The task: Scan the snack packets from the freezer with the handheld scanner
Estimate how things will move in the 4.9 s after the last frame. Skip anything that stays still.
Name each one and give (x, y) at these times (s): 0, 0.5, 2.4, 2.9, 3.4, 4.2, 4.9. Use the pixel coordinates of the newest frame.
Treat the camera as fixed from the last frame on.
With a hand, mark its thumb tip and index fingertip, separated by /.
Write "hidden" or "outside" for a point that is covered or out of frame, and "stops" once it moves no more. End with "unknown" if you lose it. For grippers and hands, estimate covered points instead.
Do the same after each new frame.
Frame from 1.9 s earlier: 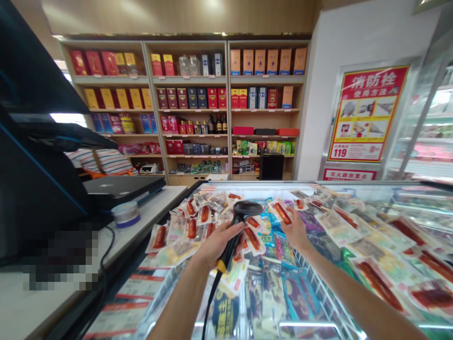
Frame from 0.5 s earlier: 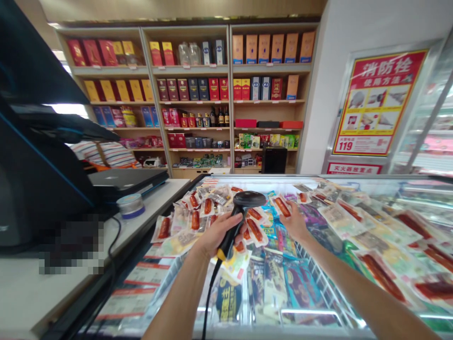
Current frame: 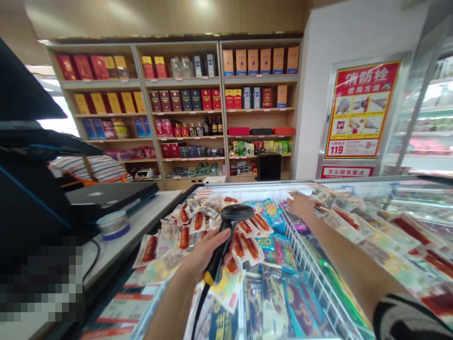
black and yellow barcode scanner: (226, 234) (233, 236) hidden (230, 242) (229, 241) (233, 243) (234, 241)
small red sausage packet: (295, 199) (286, 217) (287, 224) (290, 229) (293, 234) (290, 225) (287, 225)
right hand: (288, 201)/(291, 200) (286, 221)/(286, 217) (290, 230)/(294, 214) unknown

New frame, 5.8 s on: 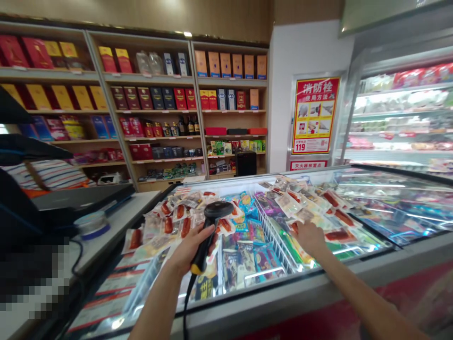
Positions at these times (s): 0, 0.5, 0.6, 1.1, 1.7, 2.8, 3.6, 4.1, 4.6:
black and yellow barcode scanner: (210, 229) (189, 230) (191, 229) (195, 228) (199, 224) (203, 228) (211, 236) (207, 230) (207, 227)
long red sausage packet: (296, 229) (270, 225) (272, 225) (266, 223) (266, 223) (269, 225) (248, 211) (235, 212) (236, 211)
left hand: (214, 228)/(214, 235) (195, 227)/(196, 236) (197, 228)/(198, 236) (198, 226)/(201, 235) (204, 223)/(206, 232) (208, 226)/(210, 233) (215, 233)/(217, 239) (211, 229)/(214, 233) (209, 224)/(213, 230)
right hand: (291, 230)/(298, 227) (268, 221)/(273, 214) (275, 225)/(278, 219) (264, 204)/(273, 194) (277, 211)/(279, 193) (271, 229)/(267, 220) (253, 212)/(258, 200) (246, 211)/(251, 199) (246, 211)/(252, 201)

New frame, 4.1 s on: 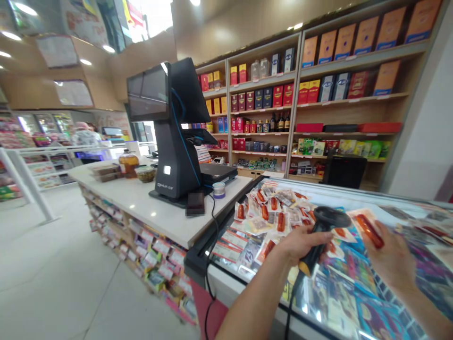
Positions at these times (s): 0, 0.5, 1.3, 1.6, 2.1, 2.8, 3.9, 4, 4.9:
black and yellow barcode scanner: (321, 233) (319, 229) (309, 223) (322, 234) (325, 240) (303, 225) (335, 242) (333, 241) (323, 239)
pale clear snack packet: hidden hidden outside outside (408, 248) (381, 233) hidden hidden hidden
red sausage packet: outside outside outside outside outside outside (417, 256) (404, 252) (387, 235)
left hand: (330, 236)/(327, 241) (326, 229)/(325, 236) (317, 222)/(315, 231) (331, 233)/(326, 240) (334, 241)/(329, 247) (311, 223)/(309, 233) (345, 242)/(338, 250) (345, 243)/(337, 250) (332, 241)/(326, 246)
right hand: (367, 233)/(378, 221) (363, 232)/(374, 224) (447, 255)/outside (435, 258)/(434, 241) (396, 242)/(386, 238) (371, 227)/(362, 220) (405, 259)/(409, 255) (401, 257)/(403, 250) (369, 237)/(376, 231)

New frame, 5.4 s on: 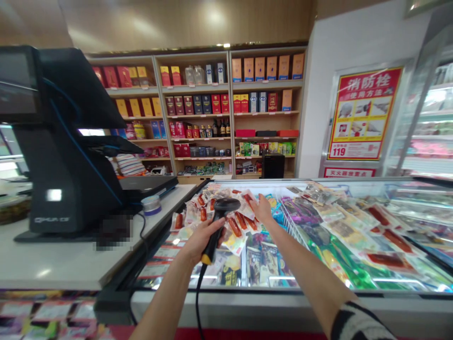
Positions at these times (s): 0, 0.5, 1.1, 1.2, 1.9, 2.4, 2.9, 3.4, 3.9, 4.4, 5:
black and yellow barcode scanner: (219, 222) (242, 225) (241, 225) (240, 225) (220, 218) (229, 222) (238, 224) (236, 223) (236, 223) (239, 220) (227, 222)
red sausage packet: (250, 201) (265, 205) hidden hidden hidden hidden hidden hidden hidden hidden hidden
pale clear snack packet: (329, 213) (335, 221) (280, 212) (277, 211) (250, 207) (257, 225) stops
pale yellow snack packet: hidden hidden (319, 212) (319, 212) (319, 212) (318, 210) (300, 209) (279, 207) (273, 209) (272, 208) (266, 209)
left hand: (225, 220)/(225, 226) (249, 224)/(247, 231) (245, 225)/(244, 233) (245, 226)/(243, 232) (227, 216)/(227, 222) (235, 220)/(234, 230) (243, 222)/(242, 229) (241, 223)/(240, 230) (240, 223)/(241, 228) (244, 219)/(247, 223) (231, 219)/(235, 223)
right hand: (253, 201)/(258, 195) (333, 223)/(340, 218) (283, 221)/(286, 207) (280, 221)/(282, 207) (252, 212)/(258, 201) (308, 207)/(317, 206) unknown

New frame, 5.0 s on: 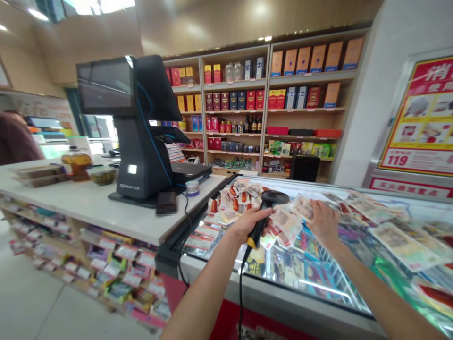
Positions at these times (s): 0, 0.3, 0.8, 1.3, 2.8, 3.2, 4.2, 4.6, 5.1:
black and yellow barcode scanner: (265, 212) (265, 213) (250, 206) (266, 211) (268, 212) (270, 213) (275, 214) (278, 212) (285, 212)
pale yellow snack packet: (304, 208) (299, 206) (277, 197) (288, 204) hidden hidden hidden hidden hidden
small clear snack packet: hidden hidden (356, 215) (351, 216) (311, 204) hidden hidden hidden hidden
large pale snack packet: (401, 246) (401, 246) (401, 246) (401, 246) (401, 246) (401, 246) (324, 212) (319, 212) (321, 214)
left hand: (271, 211)/(273, 216) (269, 211)/(271, 217) (256, 204)/(257, 211) (271, 209)/(271, 217) (274, 210)/(274, 216) (277, 212)/(275, 218) (282, 212)/(280, 218) (283, 211)/(283, 217) (291, 209)/(290, 215)
right hand: (309, 217)/(311, 201) (303, 215)/(305, 199) (272, 201)/(281, 191) (341, 217)/(340, 214) (308, 210)/(310, 200) (335, 211)/(336, 204) (334, 211)/(332, 212) (328, 211)/(327, 212) (328, 212)/(326, 214)

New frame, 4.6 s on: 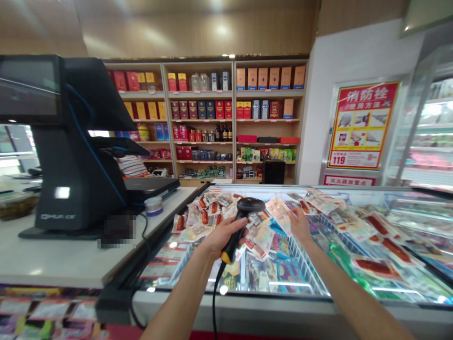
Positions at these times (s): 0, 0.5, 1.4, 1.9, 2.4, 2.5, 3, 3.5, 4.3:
black and yellow barcode scanner: (241, 222) (248, 220) (245, 219) (240, 218) (227, 216) (230, 215) (240, 216) (241, 218) (242, 225)
large pale snack packet: (281, 214) (282, 217) (279, 214) (281, 214) (255, 206) (254, 206) hidden hidden hidden
small red sausage packet: (305, 207) (305, 207) (305, 207) (305, 207) (305, 207) (305, 207) (301, 204) (297, 213) (286, 213)
left hand: (245, 221)/(247, 226) (253, 217)/(254, 223) (249, 217)/(251, 222) (243, 214)/(246, 219) (230, 212)/(233, 217) (233, 213)/(235, 218) (242, 211)/(243, 218) (244, 214)/(246, 219) (246, 223)/(248, 229)
right hand: (290, 212)/(289, 213) (290, 213)/(289, 215) (289, 213)/(289, 214) (291, 211)/(290, 211) (267, 198)/(266, 197) (282, 200)/(282, 199) (301, 205)/(303, 204) (293, 215)/(298, 210) (282, 217)/(286, 210)

